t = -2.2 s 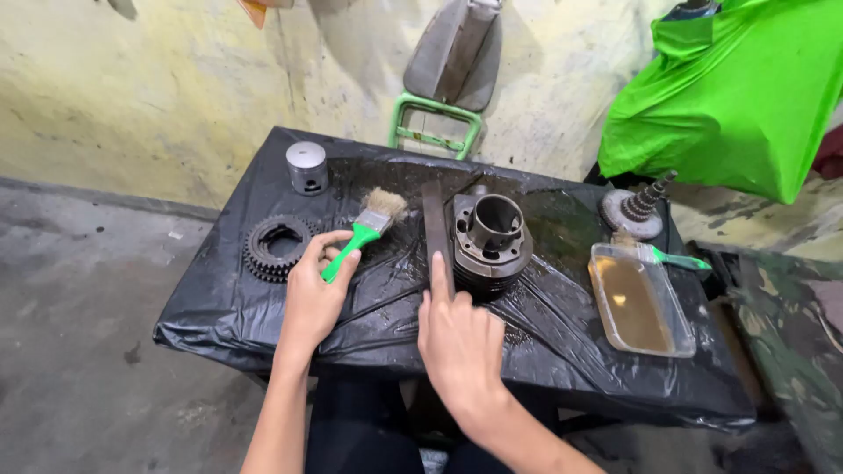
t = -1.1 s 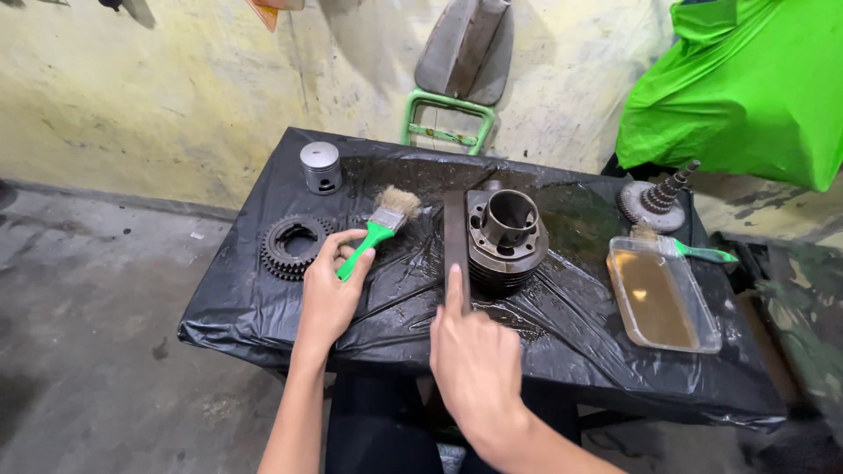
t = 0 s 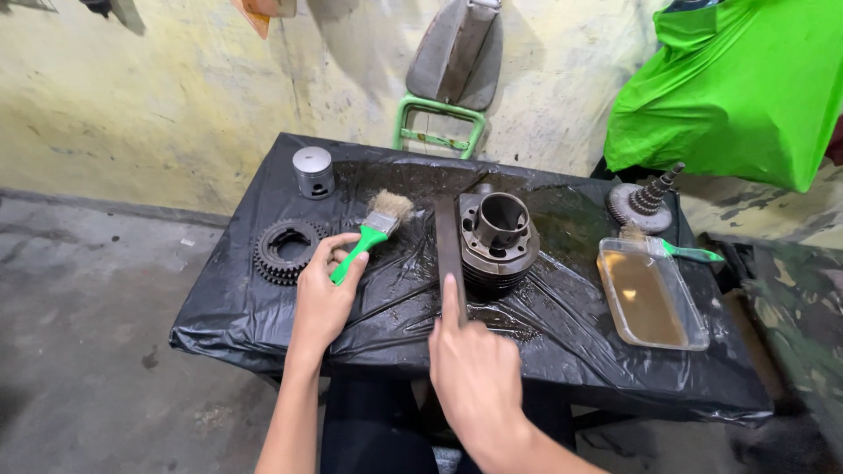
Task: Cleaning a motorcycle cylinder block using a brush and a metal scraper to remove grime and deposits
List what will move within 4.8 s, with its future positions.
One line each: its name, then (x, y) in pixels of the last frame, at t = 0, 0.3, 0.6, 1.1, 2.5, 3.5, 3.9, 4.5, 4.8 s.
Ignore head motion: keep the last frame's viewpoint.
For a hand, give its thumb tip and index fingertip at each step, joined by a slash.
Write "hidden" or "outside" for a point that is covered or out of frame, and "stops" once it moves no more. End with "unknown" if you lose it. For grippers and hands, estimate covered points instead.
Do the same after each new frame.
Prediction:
flat metal file: (449, 258) (448, 246) (448, 248) (448, 230) (448, 266) (445, 229) (453, 283) (440, 287) (435, 255)
right hand: (437, 325)/(451, 274) (439, 303)/(450, 258) (433, 311)/(449, 262) (435, 282)/(448, 237) (434, 333)/(450, 281) (429, 279)/(448, 239) (463, 361)/(459, 300) (457, 367)/(441, 305) (437, 311)/(430, 265)

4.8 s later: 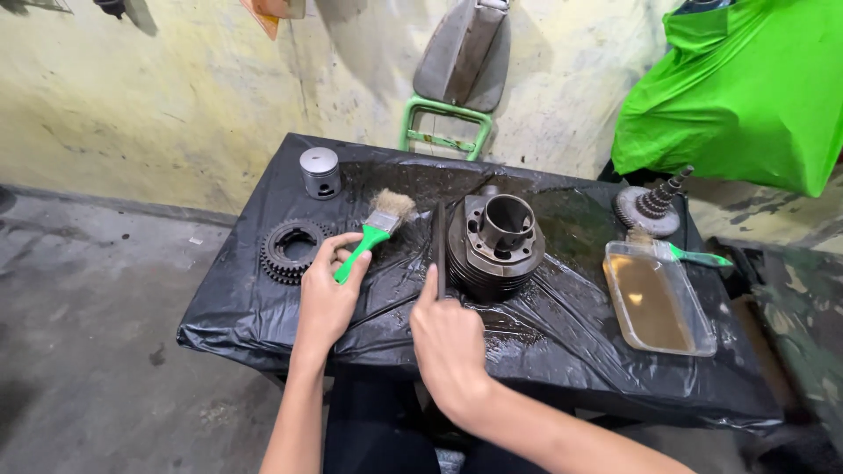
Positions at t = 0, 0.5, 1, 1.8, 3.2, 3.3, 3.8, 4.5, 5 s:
flat metal file: (440, 257) (448, 293) (440, 242) (460, 281) (492, 284) (481, 278) (522, 297) (527, 298) (539, 302)
right hand: (441, 313)/(435, 267) (464, 380)/(449, 312) (430, 292)/(434, 246) (508, 323)/(474, 284) (548, 320)/(520, 289) (540, 312)/(508, 283) (579, 332)/(551, 303) (590, 329)/(556, 300) (603, 335)/(568, 306)

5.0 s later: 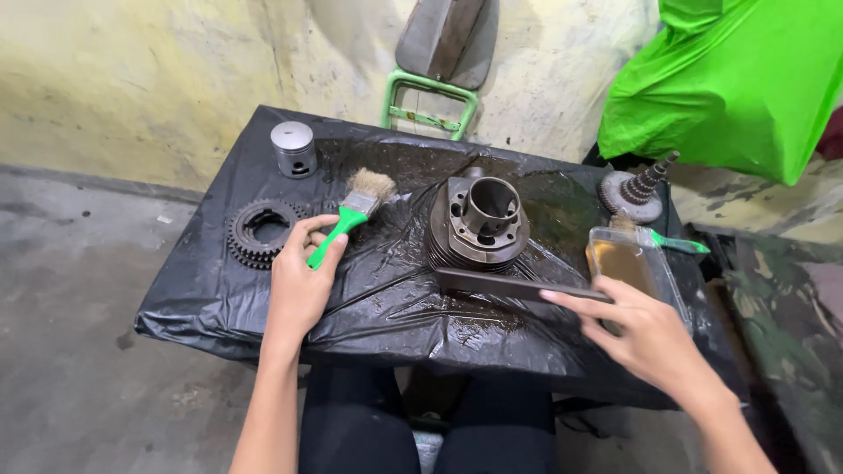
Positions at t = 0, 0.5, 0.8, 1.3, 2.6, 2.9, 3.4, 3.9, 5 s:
flat metal file: (522, 288) (463, 277) (568, 320) (570, 254) (537, 256) (538, 249) (542, 234) (541, 236) (539, 260)
right hand: (584, 322)/(551, 293) (523, 310)/(490, 287) (629, 363)/(598, 313) (598, 304)/(583, 275) (546, 302)/(538, 272) (540, 301)/(533, 267) (549, 278)/(541, 249) (534, 279)/(544, 243) (520, 318)/(539, 270)

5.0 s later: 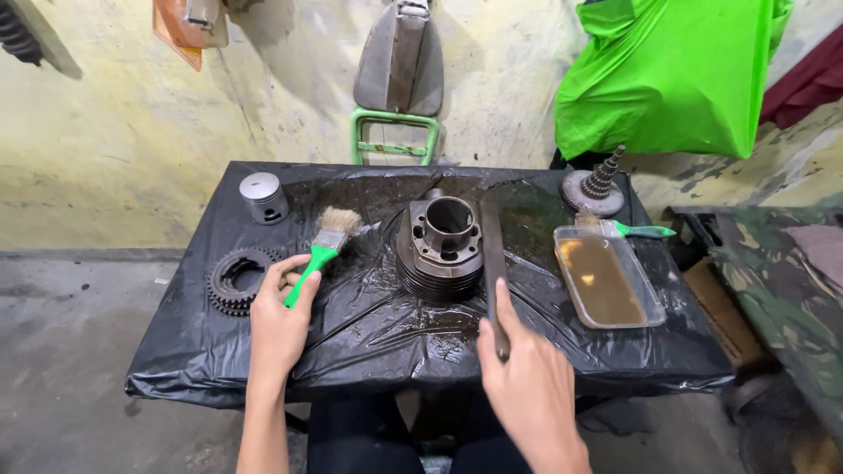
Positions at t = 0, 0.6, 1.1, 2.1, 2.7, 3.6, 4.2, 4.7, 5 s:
flat metal file: (495, 270) (480, 281) (484, 286) (487, 226) (493, 228) (523, 249) (531, 244) (633, 297) (629, 297)
right hand: (484, 329)/(498, 280) (454, 347)/(481, 294) (468, 356)/(485, 296) (522, 268)/(509, 239) (521, 277)/(511, 244) (561, 305)/(536, 264) (570, 283)/(545, 241) (655, 356)/(651, 302) (656, 354)/(647, 306)

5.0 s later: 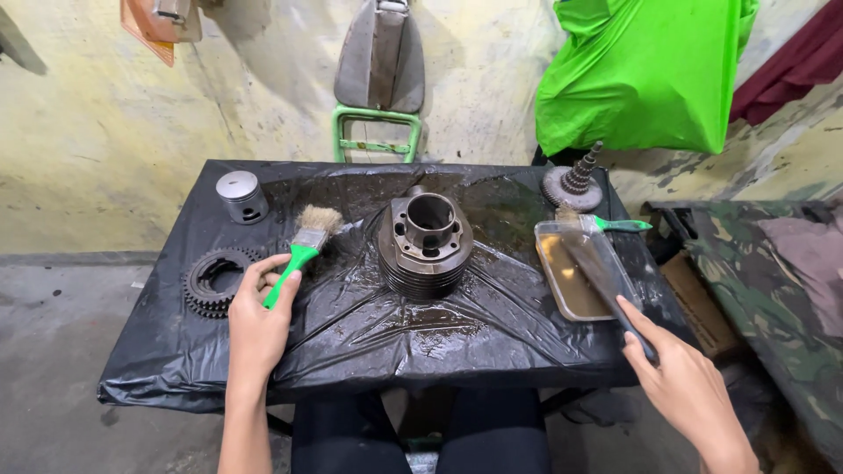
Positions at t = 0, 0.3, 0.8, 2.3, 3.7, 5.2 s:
flat metal file: (606, 288) (632, 289) (626, 299) (474, 247) (476, 249) (482, 293)
right hand: (633, 344)/(623, 297) (670, 335)/(655, 305) (664, 355)/(650, 313) (482, 301)/(488, 261) (494, 296)/(489, 259) (487, 342)/(487, 297)

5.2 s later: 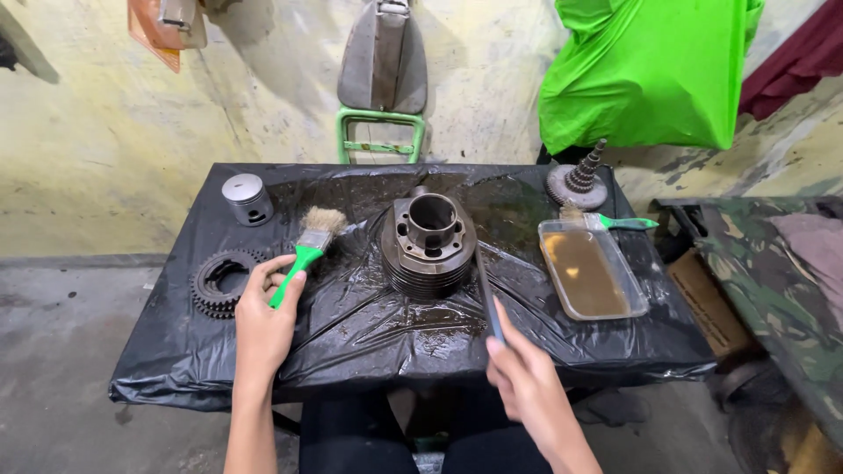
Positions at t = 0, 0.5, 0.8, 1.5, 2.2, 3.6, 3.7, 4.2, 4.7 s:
flat metal file: (486, 292) (483, 271) (498, 301) (493, 282) (485, 253) (476, 236) (482, 248) (477, 236) (487, 254)
right hand: (490, 341)/(491, 296) (489, 306)/(490, 265) (517, 355)/(508, 309) (507, 327)/(500, 284) (498, 298)/(495, 255) (489, 281)/(488, 242) (497, 302)/(493, 258) (493, 283)/(490, 242) (504, 305)/(497, 262)

